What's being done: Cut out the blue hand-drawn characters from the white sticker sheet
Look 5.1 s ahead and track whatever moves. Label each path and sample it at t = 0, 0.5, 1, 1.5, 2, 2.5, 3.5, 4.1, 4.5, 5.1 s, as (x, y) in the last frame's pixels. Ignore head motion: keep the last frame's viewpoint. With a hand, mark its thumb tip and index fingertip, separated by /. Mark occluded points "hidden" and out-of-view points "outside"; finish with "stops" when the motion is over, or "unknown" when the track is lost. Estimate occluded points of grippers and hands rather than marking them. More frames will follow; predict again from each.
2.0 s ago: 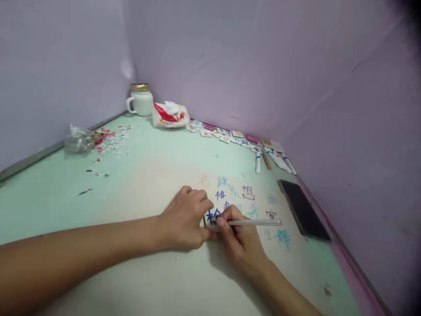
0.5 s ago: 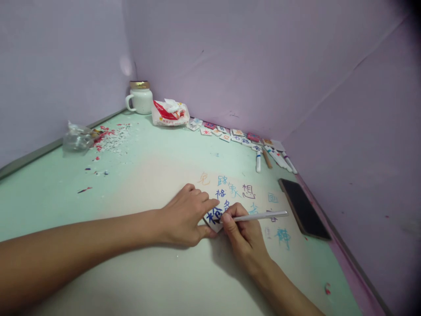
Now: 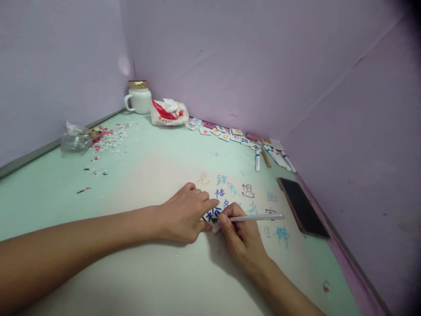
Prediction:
silver craft knife: (250, 218) (249, 217) (249, 219) (248, 219) (250, 220) (248, 220) (252, 223) (253, 225) (250, 224) (245, 230)
left hand: (209, 226)/(217, 207) (201, 217)/(215, 212) (204, 219)/(212, 212) (204, 219)/(211, 211) (204, 219)/(211, 212) (205, 219)/(212, 211) (204, 220)/(211, 211) (205, 219)/(212, 211) (205, 220)/(212, 212) (207, 221)/(209, 214)

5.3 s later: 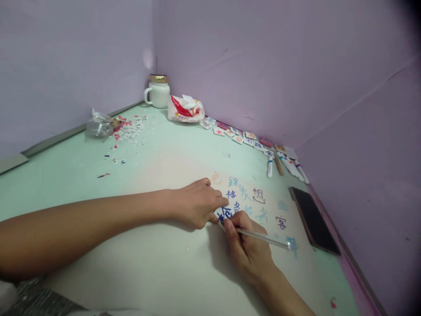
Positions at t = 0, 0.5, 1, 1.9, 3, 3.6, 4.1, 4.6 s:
white sticker sheet with blue character: (224, 216) (225, 218) (225, 218) (223, 217) (225, 214) (223, 212) (218, 212) (217, 210)
silver craft knife: (257, 235) (260, 238) (275, 234) (261, 229) (284, 209) (256, 202) (245, 198) (264, 219)
left hand: (216, 220)/(218, 213) (216, 220)/(219, 212) (215, 220)/(222, 213) (213, 215)/(224, 212) (221, 208)/(230, 195) (223, 231)/(227, 197) (209, 220)/(223, 203) (215, 221)/(216, 205)
right hand: (229, 221)/(231, 235) (228, 224)/(231, 236) (238, 224)/(238, 237) (230, 220)/(233, 232) (261, 191)/(255, 196) (245, 199)/(248, 178) (264, 202)/(257, 184) (260, 197)/(259, 192)

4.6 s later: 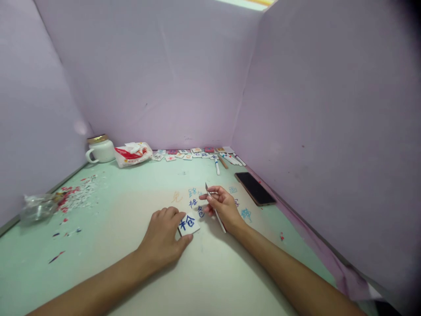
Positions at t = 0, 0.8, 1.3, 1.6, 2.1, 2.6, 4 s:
white sticker sheet with blue character: (188, 224) (185, 266) (187, 230) (188, 237) stops
silver craft knife: (216, 209) (203, 227) (201, 218) (204, 222) (206, 223) (204, 222) (204, 214)
left hand: (188, 234)/(187, 220) (180, 279)/(184, 253) (186, 244)/(185, 227) (187, 248)/(186, 232) (187, 248)/(186, 234) stops
right hand: (204, 195)/(208, 191) (203, 228)/(194, 224) (196, 219)/(194, 221) (199, 222)/(199, 227) (200, 223)/(199, 228) (200, 220)/(198, 223) (204, 213)/(204, 220)

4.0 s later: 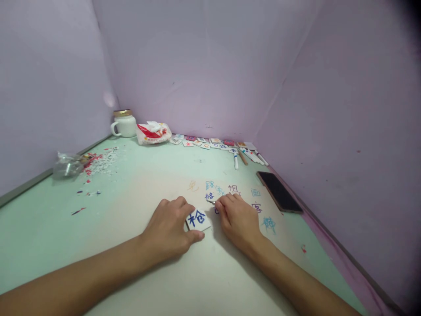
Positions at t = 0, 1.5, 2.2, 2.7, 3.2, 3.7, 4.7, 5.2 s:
silver craft knife: (216, 204) (219, 205) (218, 213) (215, 205) (219, 214) (210, 204) (221, 214) (220, 215)
left hand: (198, 231)/(193, 217) (195, 232)/(194, 224) (195, 234)/(195, 226) (194, 232)/(194, 224) (194, 231)/(194, 220) (193, 234)/(194, 227) stops
right hand: (218, 202)/(216, 210) (217, 204)/(211, 207) (215, 213)/(212, 218) (214, 204)/(210, 208) (216, 213)/(212, 217) (213, 206)/(210, 209) (217, 213)/(213, 216) (216, 214)/(212, 218)

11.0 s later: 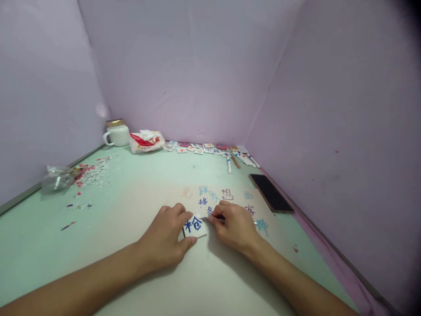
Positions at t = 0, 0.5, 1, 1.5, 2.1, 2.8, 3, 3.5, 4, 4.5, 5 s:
silver craft knife: (216, 219) (212, 217) (217, 219) (212, 212) (218, 218) (217, 209) (217, 208) (219, 213) (217, 218) (213, 216) (217, 208)
right hand: (212, 218)/(211, 223) (210, 216)/(209, 220) (212, 218)/(212, 222) (211, 211)/(211, 216) (213, 217)/(213, 221) (212, 208)/(211, 212) (212, 207)/(210, 211) (213, 212)/(213, 214) (210, 217)/(210, 220) (209, 215)/(210, 220) (214, 207)/(213, 211)

